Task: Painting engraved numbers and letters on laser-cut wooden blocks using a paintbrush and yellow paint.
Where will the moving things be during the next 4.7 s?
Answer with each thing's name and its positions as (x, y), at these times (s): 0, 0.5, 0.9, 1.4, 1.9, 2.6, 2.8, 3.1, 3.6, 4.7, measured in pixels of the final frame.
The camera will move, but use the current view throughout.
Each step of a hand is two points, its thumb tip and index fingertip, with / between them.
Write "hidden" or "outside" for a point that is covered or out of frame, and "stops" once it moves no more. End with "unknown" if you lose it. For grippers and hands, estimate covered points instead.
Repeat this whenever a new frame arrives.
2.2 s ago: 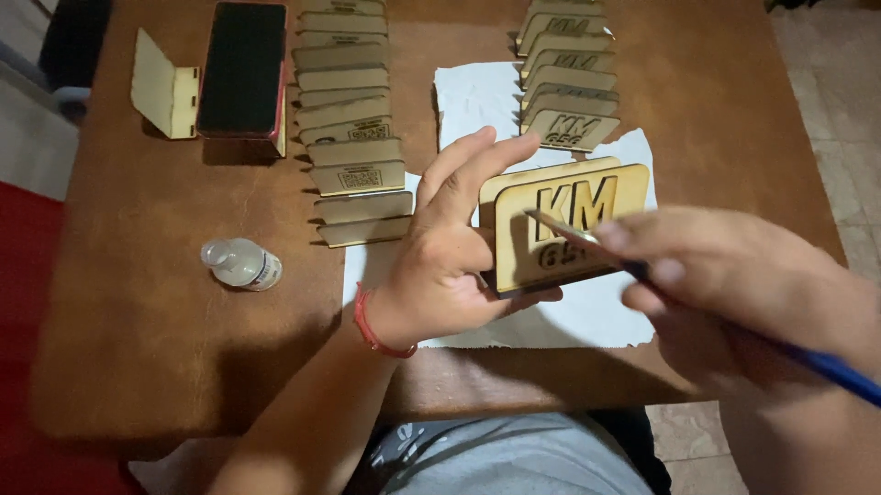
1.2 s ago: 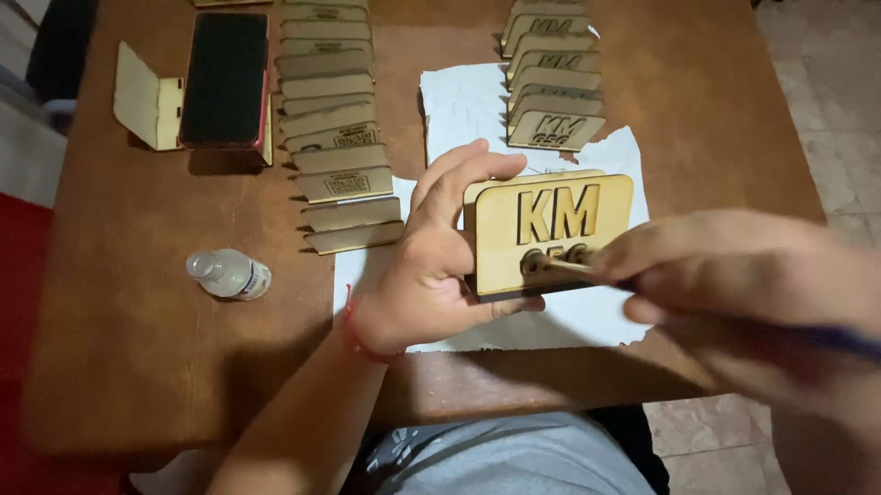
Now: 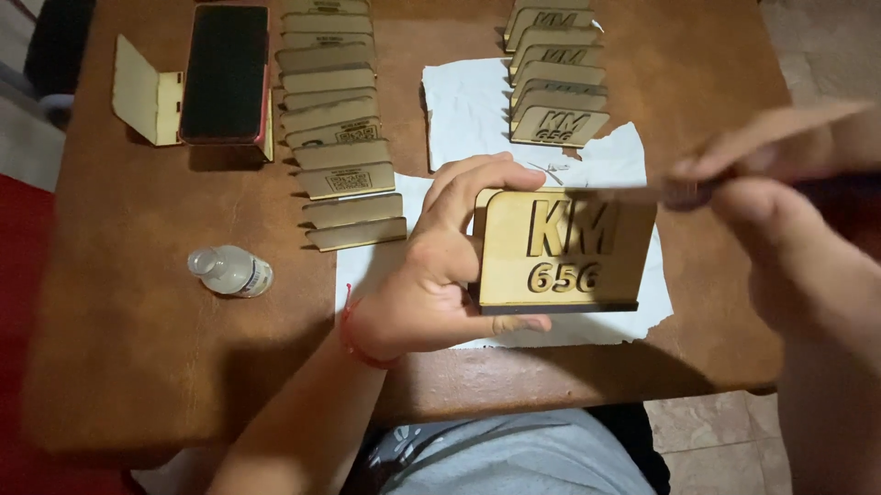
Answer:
blue-handled paintbrush: (750, 193) (724, 270) (730, 224) (730, 212) (735, 259) (738, 205) (734, 259) (735, 299) (777, 249) (821, 278)
left hand: (544, 331)/(528, 294) (548, 325)/(514, 298) (551, 319)/(485, 300) (551, 319)/(486, 300) (546, 327)/(519, 297) (542, 334)/(530, 294) (542, 326)/(512, 296) (543, 326)/(526, 294) (532, 332)/(526, 294) (533, 342)/(526, 306)
right hand: (709, 178)/(686, 172) (647, 263)/(697, 237) (633, 257)/(665, 222) (644, 194)/(666, 182) (664, 260)/(698, 233) (639, 293)/(656, 254) (636, 299)/(660, 261) (648, 315)/(641, 273) (799, 264)/(780, 231) (754, 293)/(725, 276)

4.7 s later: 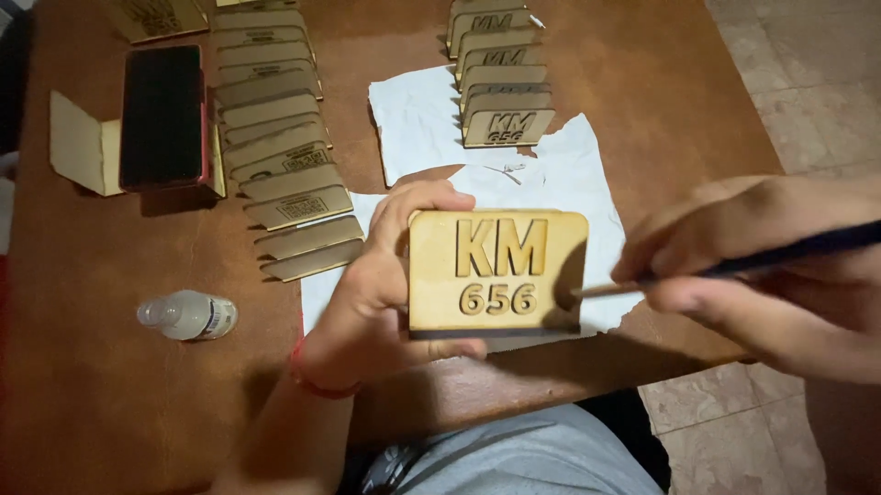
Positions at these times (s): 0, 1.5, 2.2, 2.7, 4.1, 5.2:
wooden KM 656 napkin holder: (497, 272) (500, 269) (502, 266) (510, 268) hidden (312, 209)
blue-handled paintbrush: (736, 264) (699, 193) (688, 219) (683, 217) (437, 255) (468, 223)
left hand: (481, 356)/(475, 319) (488, 352)/(485, 306) (491, 346)/(469, 306) (495, 347)/(490, 286) unknown
right hand: (674, 287)/(653, 270) (649, 207)/(629, 202) (603, 227)/(623, 201) (677, 214)/(651, 205) (386, 294)/(395, 286) (436, 226)/(457, 239)

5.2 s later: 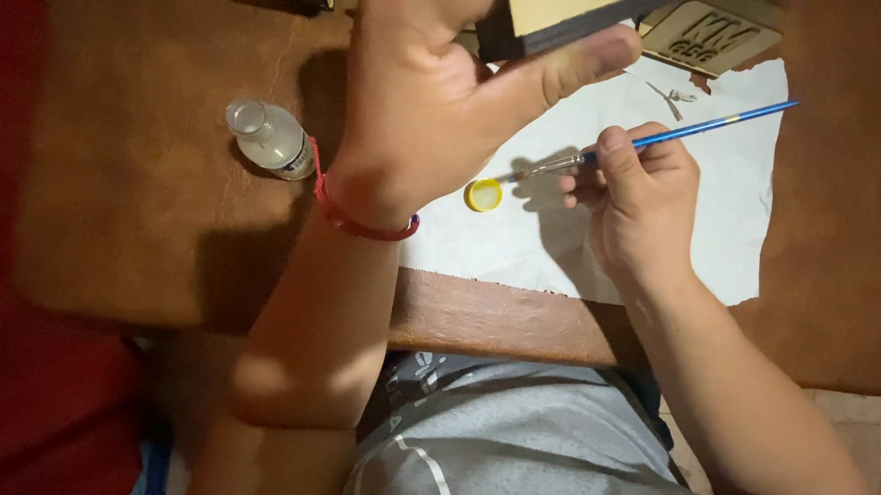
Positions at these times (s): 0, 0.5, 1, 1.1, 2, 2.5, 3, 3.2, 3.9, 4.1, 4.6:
wooden KM 656 napkin holder: (571, 19) (570, 23) (570, 27) (577, 13) (724, 73) (731, 88) (733, 118) (724, 129) (749, 140) (751, 132) (747, 139)
blue-handled paintbrush: (647, 140) (630, 194) (630, 214) (659, 218) outside outside outside outside outside outside outside
right hand: (608, 130)/(613, 156) (537, 183)/(562, 198) (539, 196)/(550, 198) (558, 198)/(574, 204) outside (871, 182)/outside outside outside outside outside outside

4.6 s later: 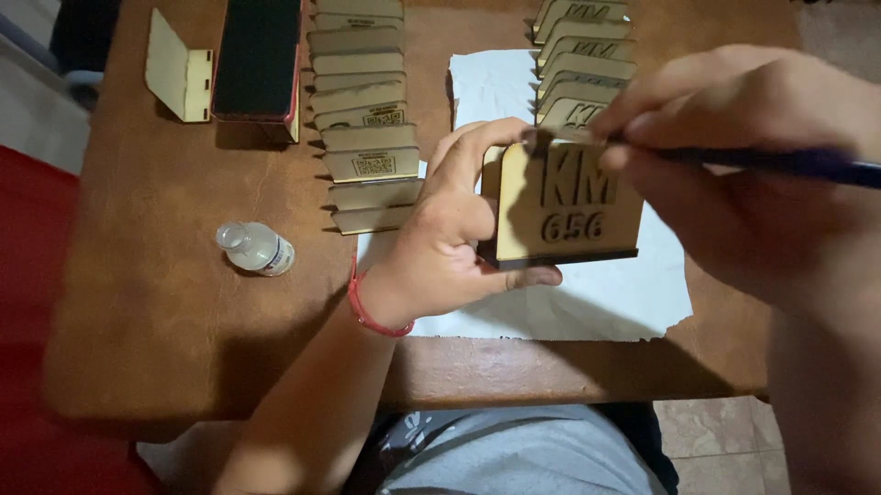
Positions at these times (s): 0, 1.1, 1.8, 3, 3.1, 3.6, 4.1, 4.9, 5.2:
blue-handled paintbrush: (716, 154) (734, 185) (739, 116) (814, 132) (818, 162) (819, 249) (795, 297) (789, 252) (779, 294)
left hand: (559, 283)/(516, 255) (564, 271)/(528, 254) (567, 258)/(532, 248) (567, 257)/(541, 250) (566, 265)/(539, 252) (550, 302)/(538, 268) (546, 291)/(533, 258) (561, 298)/(534, 272) (566, 287)/(533, 270)
right hand: (609, 148)/(654, 143) (643, 92)/(668, 97) (686, 91)/(726, 114) (760, 103)/(773, 132) (773, 132)/(793, 147) (794, 253)/(800, 231) (729, 303)/(736, 267) (682, 250)/(709, 222) (654, 274)/(658, 230)

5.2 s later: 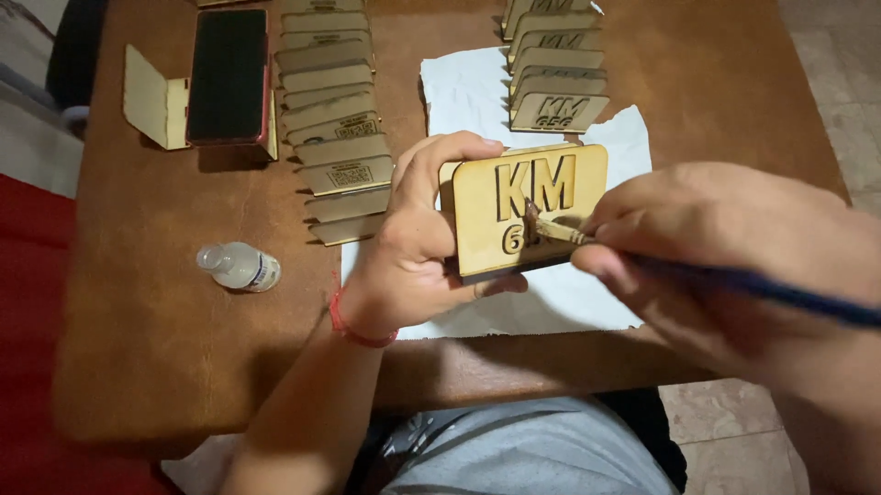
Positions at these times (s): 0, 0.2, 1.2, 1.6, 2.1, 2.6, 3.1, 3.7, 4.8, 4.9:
wooden KM 656 napkin holder: (529, 210) (530, 216) (519, 202) (523, 204) (516, 199) (453, 146) (378, 158) (359, 166) (382, 141) (376, 150)
blue-handled paintbrush: (709, 278) (724, 165) (711, 248) (667, 232) (706, 197) (693, 263) (487, 223) (492, 207) (520, 202) (517, 207)
left hand: (527, 283)/(498, 268) (521, 292)/(495, 272) (519, 275)/(494, 260) (521, 282)/(509, 258) (510, 279)/(504, 248) (475, 225)/(423, 149) (405, 172)/(391, 160) (398, 170)/(355, 198) (403, 166)/(382, 168) (397, 171)/(381, 178)
right hand: (594, 266)/(594, 223) (608, 186)/(629, 151) (585, 246)/(599, 221) (545, 242)/(557, 222) (643, 201)/(666, 183) (711, 280)/(682, 231) (428, 253)/(436, 248) (433, 245)/(444, 243) (507, 184)/(513, 203) (500, 189)/(506, 209)

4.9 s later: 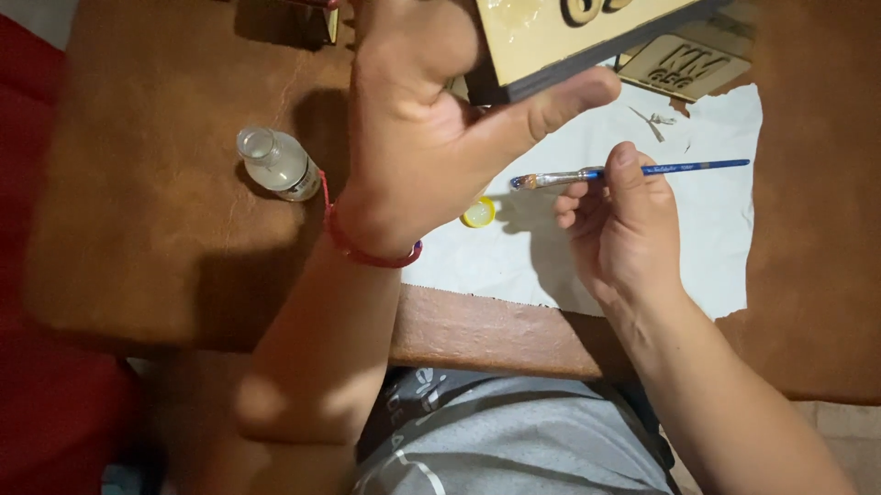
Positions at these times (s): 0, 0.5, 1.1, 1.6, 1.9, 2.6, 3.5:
wooden KM 656 napkin holder: (585, 34) (558, 60) outside (653, 40) (660, 45) (670, 70) (674, 77)
blue-handled paintbrush: (630, 172) (614, 187) (716, 155) outside outside outside outside
left hand: (610, 74)/(565, 82) (613, 76)/(515, 105) (612, 71)/(566, 27) (644, 180)/(611, 146) (647, 187)/(608, 157) (660, 200)/(624, 161) (675, 199)/(597, 167)
right hand: (622, 145)/(609, 172) (554, 173)/(568, 204) (746, 116)/(688, 150) outside outside outside outside

